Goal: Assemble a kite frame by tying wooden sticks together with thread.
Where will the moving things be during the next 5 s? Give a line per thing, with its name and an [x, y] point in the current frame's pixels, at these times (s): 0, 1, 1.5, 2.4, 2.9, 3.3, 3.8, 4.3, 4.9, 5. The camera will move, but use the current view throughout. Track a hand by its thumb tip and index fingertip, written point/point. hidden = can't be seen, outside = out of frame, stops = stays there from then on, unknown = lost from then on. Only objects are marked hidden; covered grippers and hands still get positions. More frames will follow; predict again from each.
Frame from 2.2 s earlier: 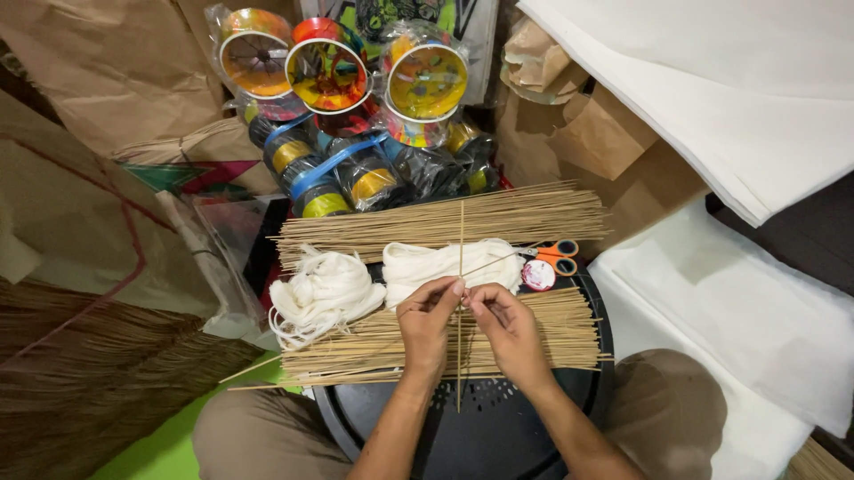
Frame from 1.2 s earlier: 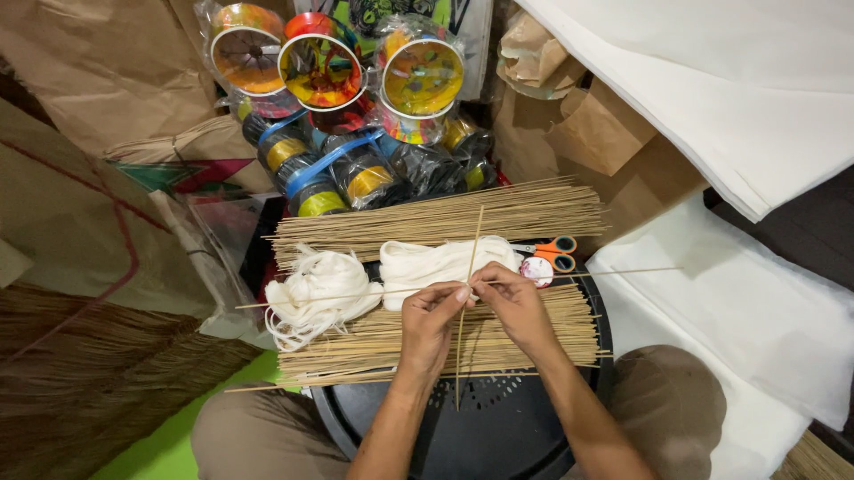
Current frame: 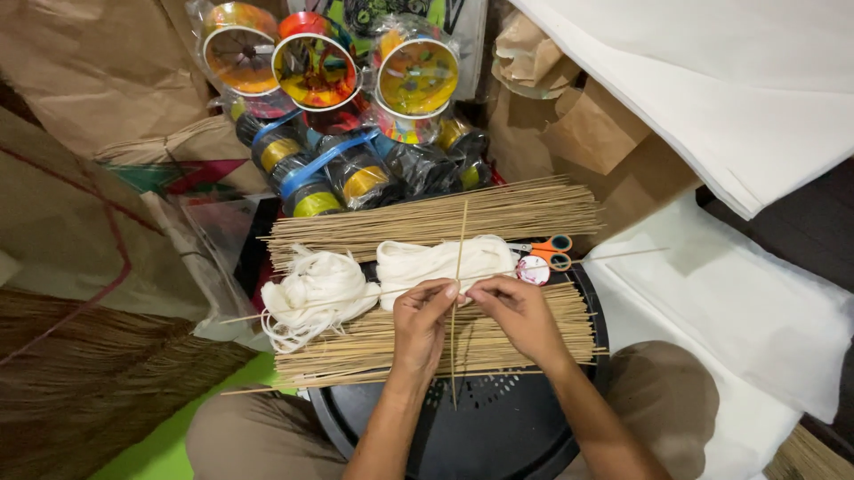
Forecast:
left hand: [457, 287]/[457, 281] [466, 292]/[464, 285] [464, 292]/[464, 285] [463, 293]/[461, 287] [460, 293]/[459, 286] [461, 294]/[458, 287] [466, 293]/[464, 285] [466, 293]/[462, 288] [477, 297]/[467, 293] [477, 298]/[466, 294]
right hand: [469, 295]/[462, 292] [491, 264]/[487, 259] [493, 242]/[492, 241] [516, 232]/[493, 210] [492, 334]/[487, 333] [482, 308]/[483, 309] [473, 289]/[467, 285] [471, 288]/[468, 291] [475, 283]/[473, 285] [476, 284]/[473, 286]

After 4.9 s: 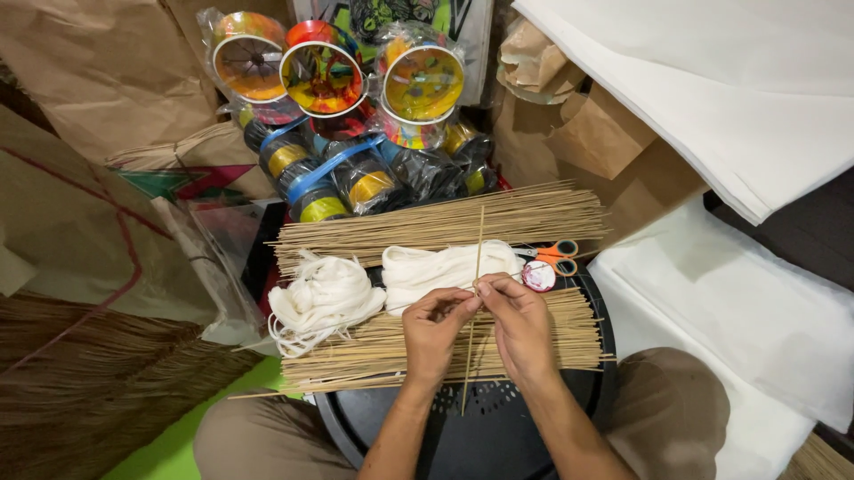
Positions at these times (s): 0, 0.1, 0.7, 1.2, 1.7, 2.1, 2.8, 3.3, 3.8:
long thin wooden cross stick: [470, 288] [469, 287] [466, 287] [465, 285] [496, 286] [467, 285] stops
left hand: [482, 300]/[471, 296] [481, 300]/[471, 296] [478, 300]/[468, 295] [478, 298]/[468, 292] [476, 299]/[468, 293] [476, 298]/[467, 292] [478, 299]/[467, 294] [475, 299]/[468, 293] [476, 274]/[489, 253]

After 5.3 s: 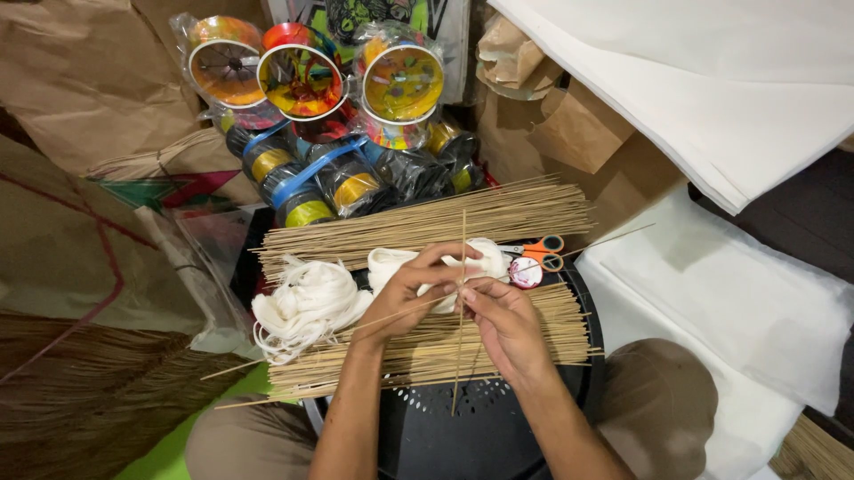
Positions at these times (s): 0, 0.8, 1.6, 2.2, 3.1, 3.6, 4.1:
short wooden spine stick: [462, 309] [479, 306] [478, 305] [488, 297] [463, 301] [460, 299] [454, 304]
long thin wooden cross stick: [451, 292] [473, 280] [474, 274] [491, 253] [461, 266] [456, 264] [449, 276]
left hand: [460, 285]/[481, 274] [447, 316]/[454, 326] [445, 329]/[452, 341] [328, 371]/[332, 365] [454, 287]/[458, 291] [455, 285]/[455, 297] [465, 239]/[468, 240]
right hand: [465, 292]/[460, 288] [487, 280]/[482, 274] [486, 277]/[487, 269] [498, 256]/[498, 252] [467, 266]/[465, 262] [465, 263]/[461, 261] [454, 277]/[452, 273]

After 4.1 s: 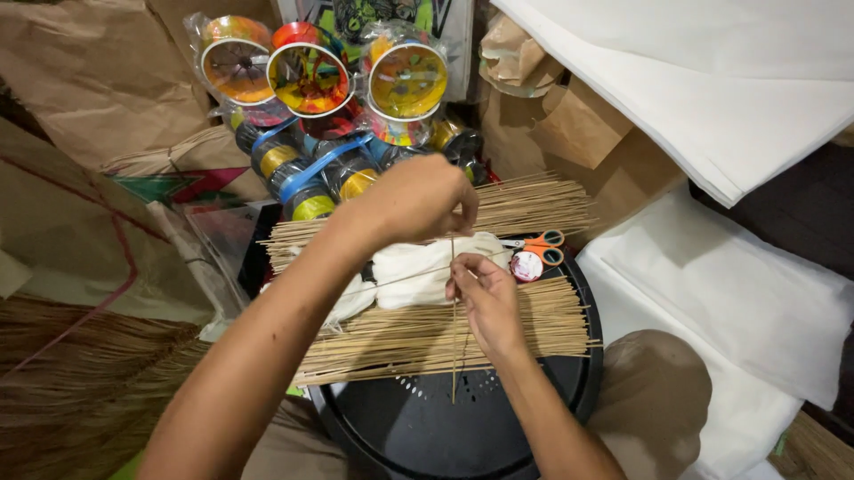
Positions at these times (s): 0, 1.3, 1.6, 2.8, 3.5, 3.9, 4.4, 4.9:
short wooden spine stick: [455, 293] [504, 283] [508, 270] [478, 277] [466, 283] [458, 290] [458, 293] [466, 288]
long thin wooden cross stick: [451, 267] [503, 260] [513, 234] [480, 241] [465, 252] [457, 260] [455, 264] [464, 256]
left hand: [466, 228]/[469, 229] [407, 262]/[415, 266] [427, 335]/[423, 340] [338, 196]/[322, 165] [426, 250]/[422, 211] [429, 262]/[442, 239] [405, 251]/[408, 249] [326, 192]/[323, 188]
right hand: [456, 267]/[454, 264] [516, 260]/[513, 255] [526, 230]/[527, 223] [487, 236]/[487, 232] [472, 251]/[470, 247] [462, 260]/[461, 257] [463, 263]/[462, 259] [471, 256]/[471, 253]

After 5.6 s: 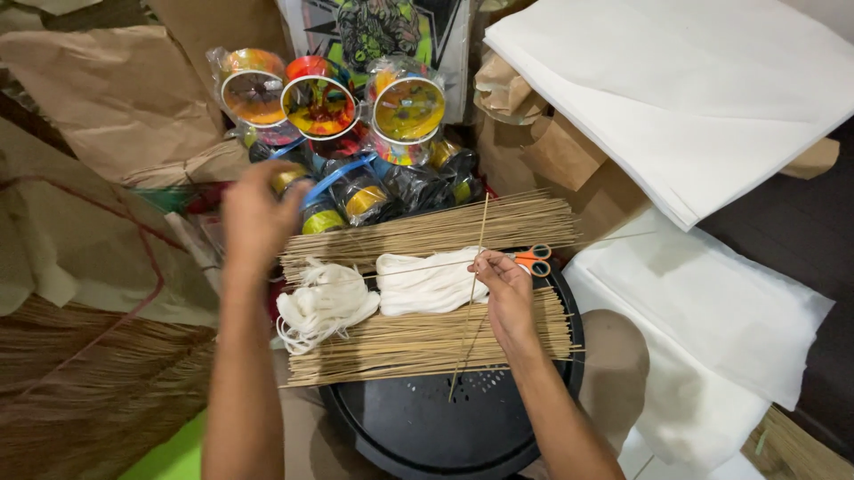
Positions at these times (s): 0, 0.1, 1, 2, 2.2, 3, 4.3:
short wooden spine stick: [472, 293] [473, 293] [477, 290] [470, 292] [471, 293] [464, 298] [446, 305]
long thin wooden cross stick: [471, 261] [472, 261] [476, 260] [470, 263] [471, 262] [463, 270] [450, 273]
left hand: [309, 185]/[297, 170] [370, 217]/[364, 192] [236, 150]/[237, 159] [395, 249]/[396, 245] [346, 214]/[351, 207] [418, 275]/[420, 276] [455, 269]/[452, 275]
right hand: [478, 260]/[478, 257] [479, 260]/[479, 256] [483, 260]/[482, 256] [478, 264]/[477, 260] [477, 264]/[477, 260] [467, 270]/[466, 268] [447, 276]/[451, 274]

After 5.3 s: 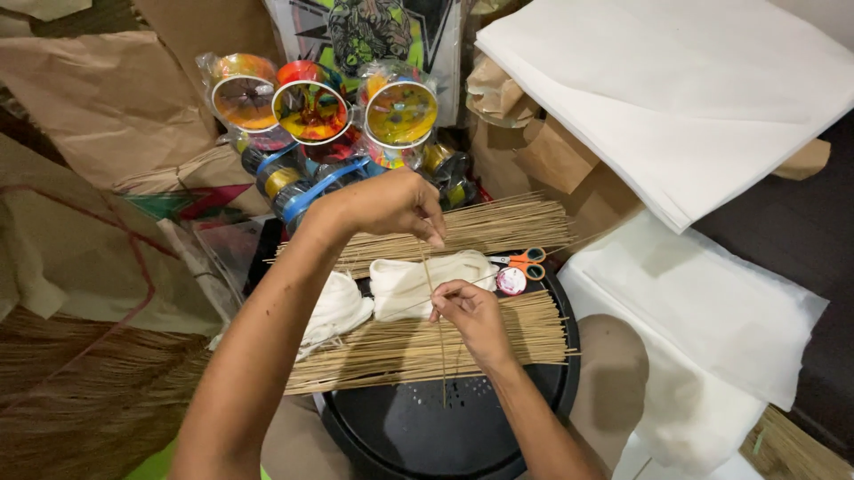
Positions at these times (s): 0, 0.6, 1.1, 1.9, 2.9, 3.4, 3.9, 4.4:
short wooden spine stick: [435, 307] [445, 305] [465, 312] [468, 301] [461, 299] [453, 298] [456, 301] [467, 305]
long thin wooden cross stick: [438, 296] [448, 294] [467, 291] [470, 273] [463, 261] [452, 271] [455, 288] [469, 285]
left hand: [441, 246]/[443, 240] [438, 259]/[438, 256] [419, 287]/[420, 283] [424, 305]/[427, 303] [433, 312]/[447, 324] [458, 237]/[453, 249] [466, 224]/[466, 223] [432, 262]/[433, 262]
right hand: [433, 301]/[434, 293] [444, 305]/[445, 299] [472, 291]/[470, 287] [475, 270]/[473, 263] [468, 263]/[469, 258] [451, 274]/[453, 269] [454, 290]/[457, 283] [472, 286]/[472, 282]

